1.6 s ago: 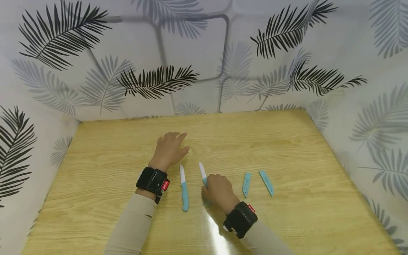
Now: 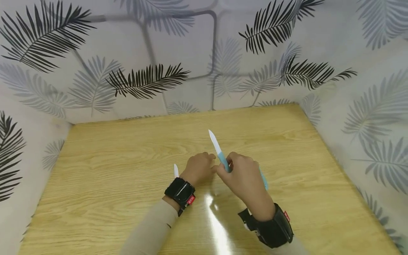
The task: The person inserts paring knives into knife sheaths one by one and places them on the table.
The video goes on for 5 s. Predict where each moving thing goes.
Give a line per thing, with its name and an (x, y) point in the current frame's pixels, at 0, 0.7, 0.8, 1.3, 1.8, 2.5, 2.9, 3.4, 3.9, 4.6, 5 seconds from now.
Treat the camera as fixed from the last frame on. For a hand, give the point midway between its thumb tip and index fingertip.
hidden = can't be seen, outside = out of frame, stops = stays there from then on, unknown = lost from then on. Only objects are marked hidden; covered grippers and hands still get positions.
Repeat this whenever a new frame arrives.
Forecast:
paring knife with teal handle: (222, 158) (230, 155) (230, 155) (230, 157) (233, 155) (237, 155) (233, 160) (228, 163) (223, 164) stops
teal knife sheath: hidden hidden hidden hidden hidden (209, 149) (197, 141) (194, 136) (189, 136) (189, 140) (190, 143)
left hand: (217, 161) (238, 173) (237, 173) (238, 173) (234, 173) (208, 147) (196, 139) (192, 134) (187, 134) (188, 137) (189, 139)
right hand: (224, 164) (231, 161) (231, 161) (231, 163) (232, 161) (236, 160) (233, 164) (229, 167) (226, 168) stops

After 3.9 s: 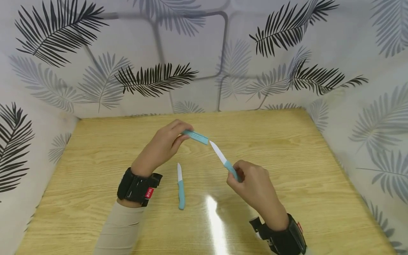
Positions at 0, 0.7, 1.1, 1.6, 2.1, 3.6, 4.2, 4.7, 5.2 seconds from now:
paring knife with teal handle: (228, 166) (226, 168) (226, 168) (224, 167) (224, 166) (282, 175) (306, 198) stops
teal knife sheath: (196, 137) (195, 140) (197, 144) (204, 151) (211, 157) (272, 159) (296, 182) stops
left hand: (194, 134) (194, 137) (195, 139) (203, 147) (209, 152) (198, 154) (198, 156) (195, 157) (191, 155)
right hand: (231, 170) (229, 172) (229, 169) (226, 168) (225, 166) (279, 176) (302, 199) (301, 198) (299, 194)

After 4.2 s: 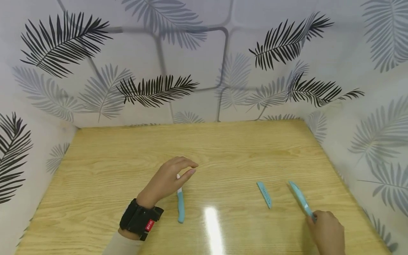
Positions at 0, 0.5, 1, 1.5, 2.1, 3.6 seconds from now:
paring knife with teal handle: (180, 198) (180, 198) (180, 198) (180, 198) (178, 197) (192, 181)
left hand: (199, 166) (196, 167) (191, 165) (185, 164) (177, 166) (175, 160)
right hand: (303, 210) (302, 209) (300, 205) (223, 176) (182, 195) (196, 182)

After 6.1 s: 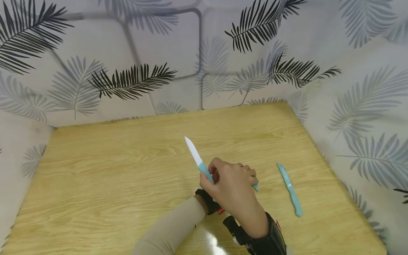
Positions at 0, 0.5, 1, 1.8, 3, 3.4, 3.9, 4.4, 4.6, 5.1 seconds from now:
teal knife sheath: hidden hidden hidden (197, 139) (173, 131) (173, 131) (176, 134) (186, 141) (188, 143) (191, 145)

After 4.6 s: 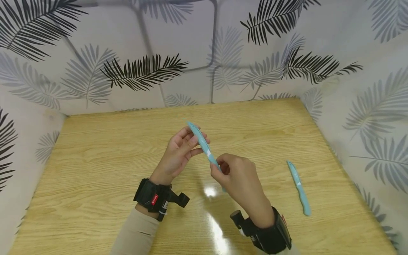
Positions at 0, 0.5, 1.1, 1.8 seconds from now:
paring knife with teal handle: (212, 159) (213, 159) (225, 155) (278, 177)
teal knife sheath: (198, 137) (201, 139) (217, 134) (269, 159)
left hand: (201, 134) (203, 135) (196, 128) (183, 130)
right hand: (215, 164) (215, 163) (227, 159) (273, 177)

